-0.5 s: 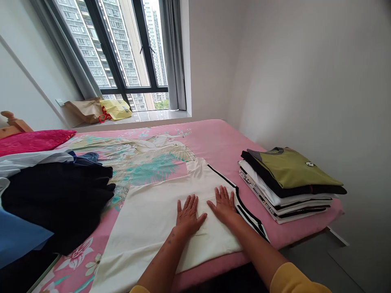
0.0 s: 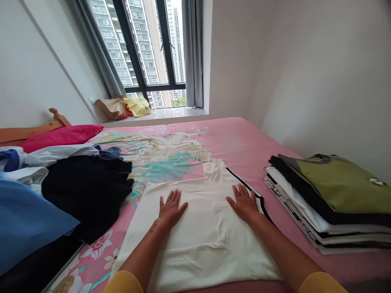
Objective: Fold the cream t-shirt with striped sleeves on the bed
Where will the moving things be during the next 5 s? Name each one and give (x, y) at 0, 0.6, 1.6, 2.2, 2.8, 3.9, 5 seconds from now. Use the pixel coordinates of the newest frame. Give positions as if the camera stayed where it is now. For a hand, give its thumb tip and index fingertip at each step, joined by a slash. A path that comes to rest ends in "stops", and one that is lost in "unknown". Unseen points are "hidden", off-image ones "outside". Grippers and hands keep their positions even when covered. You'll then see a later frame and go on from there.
cream t-shirt with black stripes: (195, 230) (195, 230) (194, 212) (194, 212) (195, 209) (197, 225) (198, 244)
left hand: (186, 203)/(181, 192) (156, 187)/(156, 181) (155, 187)/(156, 181) (155, 187)/(156, 181) (155, 186)/(156, 181) (145, 191)/(148, 191) (135, 220)/(136, 218)
right hand: (228, 197)/(233, 186) (220, 177)/(228, 169) (203, 166)/(202, 165) (200, 164)/(199, 162) (218, 166)/(217, 160) (235, 172)/(231, 171) (253, 197)/(245, 196)

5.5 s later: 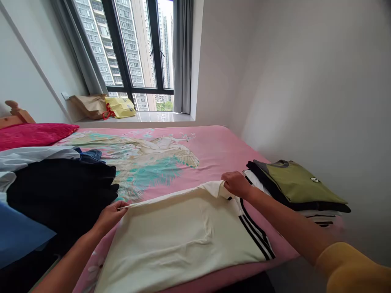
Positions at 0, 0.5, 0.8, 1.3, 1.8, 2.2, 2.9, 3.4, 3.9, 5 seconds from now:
cream t-shirt with black stripes: (183, 234) (188, 243) (190, 244) (182, 243) (191, 236) (191, 231) (193, 237) (198, 231) (196, 229) (194, 236)
right hand: (226, 180)/(223, 179) (230, 215)/(234, 217) (235, 218)/(235, 218) (232, 226)/(230, 225) (249, 209)/(247, 219) (241, 216)/(245, 220) (242, 219)/(243, 220) (245, 213)/(237, 212) (230, 200)/(227, 192) (221, 191)/(225, 183)

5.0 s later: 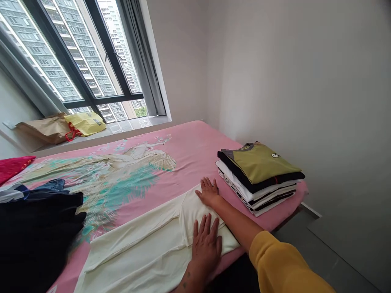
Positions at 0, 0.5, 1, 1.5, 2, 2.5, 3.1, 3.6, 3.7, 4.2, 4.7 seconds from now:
cream t-shirt with black stripes: (164, 244) (164, 244) (164, 244) (164, 244) (164, 244) (164, 244) (164, 244) (167, 257) (167, 258) (171, 253) (171, 253)
right hand: (195, 192)/(200, 181) (173, 217)/(178, 200) (207, 236)/(206, 218) (244, 234)/(241, 220) (207, 213)/(203, 203) (202, 222)/(202, 208) (201, 224)/(202, 211) stops

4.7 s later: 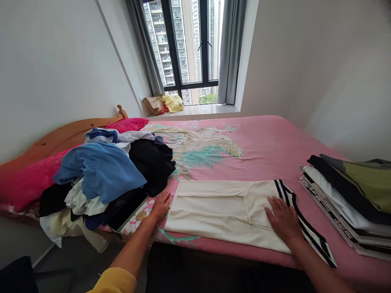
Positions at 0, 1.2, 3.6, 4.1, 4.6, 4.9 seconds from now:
cream t-shirt with black stripes: (235, 213) (235, 213) (264, 204) (266, 207) stops
left hand: (169, 199)/(171, 194) (191, 221)/(191, 205) (293, 204)/(281, 191) (296, 203)/(287, 192) (288, 210)/(283, 198) (300, 229)/(294, 208)
right hand: (268, 209)/(269, 199) (249, 251)/(245, 242) unknown

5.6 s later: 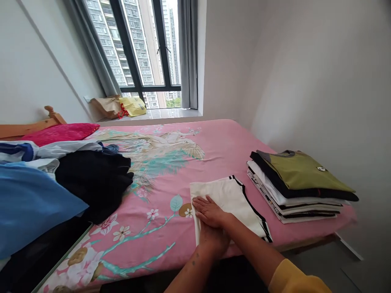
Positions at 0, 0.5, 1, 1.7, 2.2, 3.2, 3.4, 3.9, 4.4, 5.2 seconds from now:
cream t-shirt with black stripes: (226, 209) (226, 209) (219, 213) (192, 169) (180, 198) (189, 226) stops
left hand: (230, 229)/(226, 208) (213, 238)/(208, 218) (202, 241)/(196, 228) (170, 172)/(170, 171) (156, 226)/(162, 221) (184, 242)/(187, 225) (173, 250)/(162, 232) (180, 228)/(175, 214) (173, 213)/(162, 204) outside/(152, 283)
right hand: (196, 214)/(190, 203) (190, 185)/(192, 185) (196, 188)/(196, 188) (207, 141)/(204, 138) (209, 204)/(205, 202) (191, 238)/(187, 223) (211, 233)/(216, 217) (194, 222)/(198, 207) (201, 205)/(208, 195) (247, 292)/(246, 268)

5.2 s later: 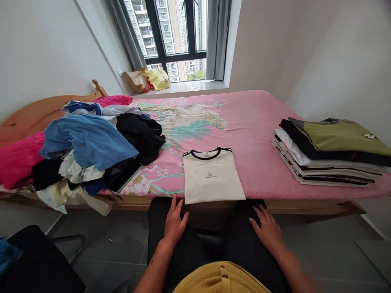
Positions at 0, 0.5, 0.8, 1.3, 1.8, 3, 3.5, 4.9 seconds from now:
cream t-shirt with black stripes: (211, 175) (211, 175) (211, 175) (211, 175) (207, 175) (209, 184) stops
left hand: (186, 212)/(183, 198) (184, 206)/(186, 203) (183, 202)/(187, 202) (184, 201)/(187, 199) (186, 197)/(191, 196) (190, 204)/(194, 203) (187, 202)/(193, 200) (190, 209)/(192, 204)
right hand: (251, 217)/(254, 206) (234, 230)/(229, 227) (232, 224)/(228, 223) (238, 205)/(233, 203) (238, 194)/(233, 197) (239, 204)/(235, 201) (240, 205)/(237, 203) (247, 200)/(237, 199)

